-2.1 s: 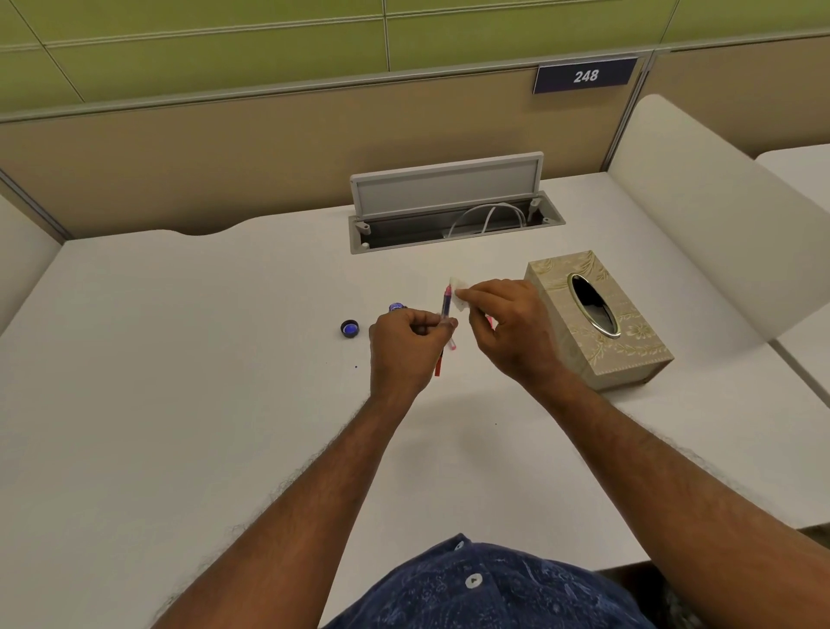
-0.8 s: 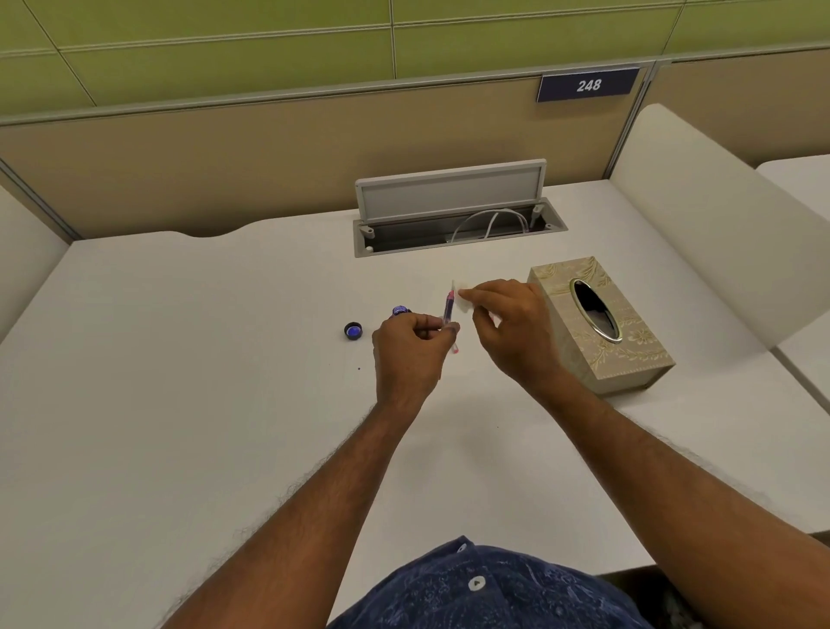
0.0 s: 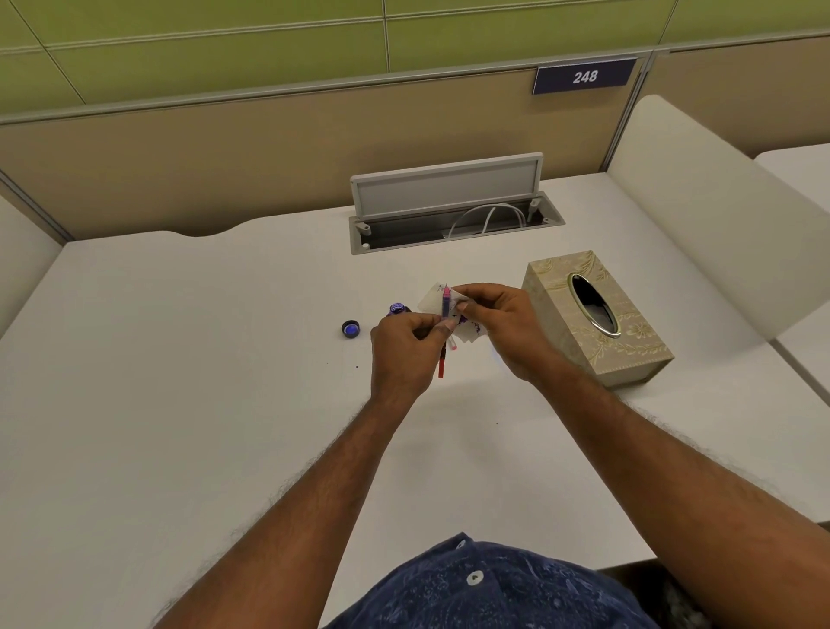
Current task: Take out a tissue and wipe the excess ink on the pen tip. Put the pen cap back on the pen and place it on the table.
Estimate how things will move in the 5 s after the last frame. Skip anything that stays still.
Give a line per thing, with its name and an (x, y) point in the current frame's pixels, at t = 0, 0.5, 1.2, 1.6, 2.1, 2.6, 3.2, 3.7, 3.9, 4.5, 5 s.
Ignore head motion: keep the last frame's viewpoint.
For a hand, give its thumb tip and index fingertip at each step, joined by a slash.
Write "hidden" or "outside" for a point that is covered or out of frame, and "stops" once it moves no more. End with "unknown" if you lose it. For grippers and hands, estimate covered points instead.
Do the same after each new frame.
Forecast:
fountain pen nib section with pink tip and ink converter: (445, 327) (445, 331) (429, 344) (426, 348) (426, 352) (422, 352) (416, 333) (405, 320) (400, 315) (397, 300) (412, 313)
pink patterned pen barrel: (451, 345) (451, 345) (451, 345) (451, 345) (451, 345) (451, 345) (451, 345) (429, 282) (420, 276) (437, 290) (447, 291)
ink-stained white tissue: (458, 315) (460, 317) (465, 328) (472, 346) (477, 357) (475, 375) (472, 388) stops
left hand: (451, 318)/(439, 316) (448, 321)/(442, 321) (427, 333)/(430, 337) (424, 335)/(427, 341) (424, 339)/(425, 343) (420, 339)/(420, 343) (414, 323)/(410, 323) (404, 313)/(400, 312) (400, 306)/(399, 306) (393, 291)/(393, 292) (412, 307)/(413, 310)
right hand: (461, 302)/(452, 293) (458, 303)/(450, 295) (469, 321)/(461, 305) (476, 334)/(466, 336) (483, 360)/(471, 352) (476, 377)/(467, 368) (467, 344)/(470, 337) (452, 341)/(461, 342) (445, 344)/(453, 350) (448, 374)/(454, 373) (446, 365)/(449, 363)

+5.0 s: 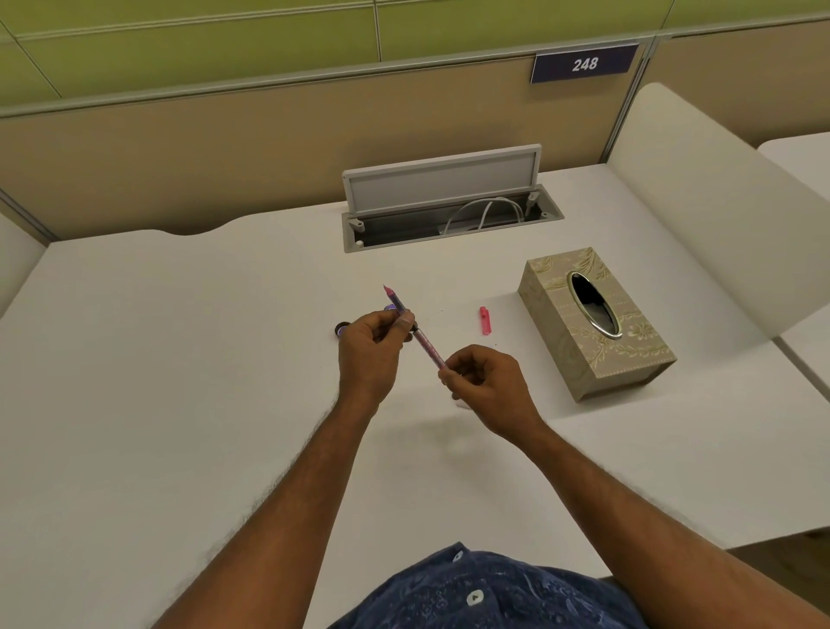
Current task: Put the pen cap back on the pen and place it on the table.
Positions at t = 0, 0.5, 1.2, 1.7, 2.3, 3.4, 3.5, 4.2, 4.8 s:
fountain pen nib section with pink tip and ink converter: (406, 318) (411, 320) (409, 319) (415, 326) (425, 336) stops
pink patterned pen barrel: (429, 349) (431, 349) (433, 353) (436, 363) (437, 364) (443, 373) stops
left hand: (406, 313)/(407, 315) (406, 313)/(415, 323) (404, 316)/(417, 322) (413, 325)/(424, 334) (423, 333)/(429, 343) stops
right hand: (442, 372)/(445, 370) (443, 362)/(435, 360) (442, 351)/(421, 367) (442, 355)/(420, 369) (431, 364)/(433, 360) (448, 361)/(427, 374) (450, 359)/(425, 375) (439, 362)/(420, 374) (440, 364)/(424, 375)

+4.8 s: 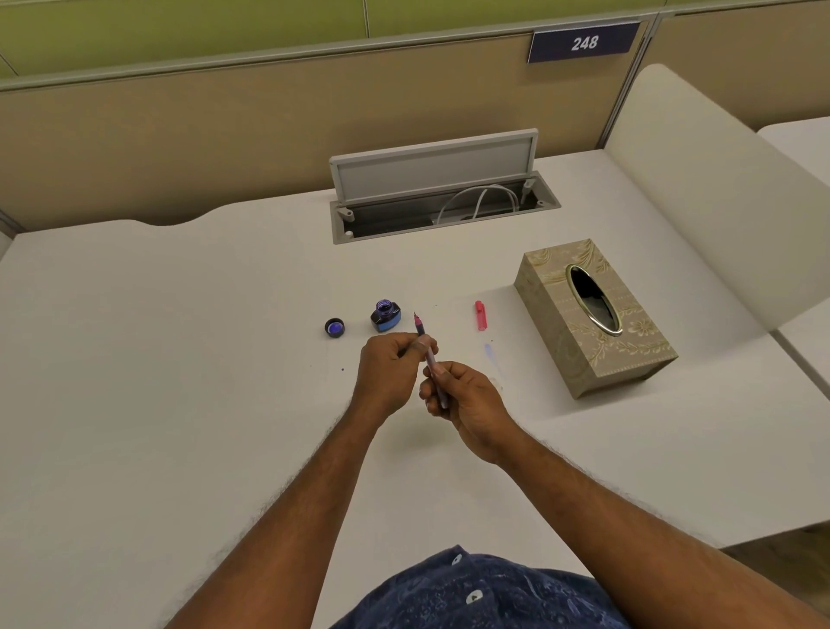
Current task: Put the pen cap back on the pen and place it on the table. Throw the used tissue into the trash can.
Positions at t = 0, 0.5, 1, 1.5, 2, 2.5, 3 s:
fountain pen nib section with pink tip and ink converter: (424, 340) (422, 329) (435, 309) (434, 309) (433, 309) (437, 316) (437, 316)
pink patterned pen barrel: (437, 379) (430, 366) (440, 325) (440, 324) (440, 323) (446, 338) (446, 338)
ink-stained white tissue: hidden hidden (473, 396) (473, 396) (473, 396) (470, 391) (507, 404)
left hand: (419, 333)/(431, 344) (416, 325)/(428, 332) (404, 333)/(400, 335) (405, 338)/(402, 338) (400, 337)/(398, 338) (426, 370)/(424, 360) (505, 407)/(505, 394)
right hand: (436, 366)/(419, 377) (422, 354)/(425, 354) (442, 333)/(445, 337) (436, 326)/(447, 324) (435, 324)/(453, 321) (459, 405)/(467, 368) (500, 408)/(506, 395)

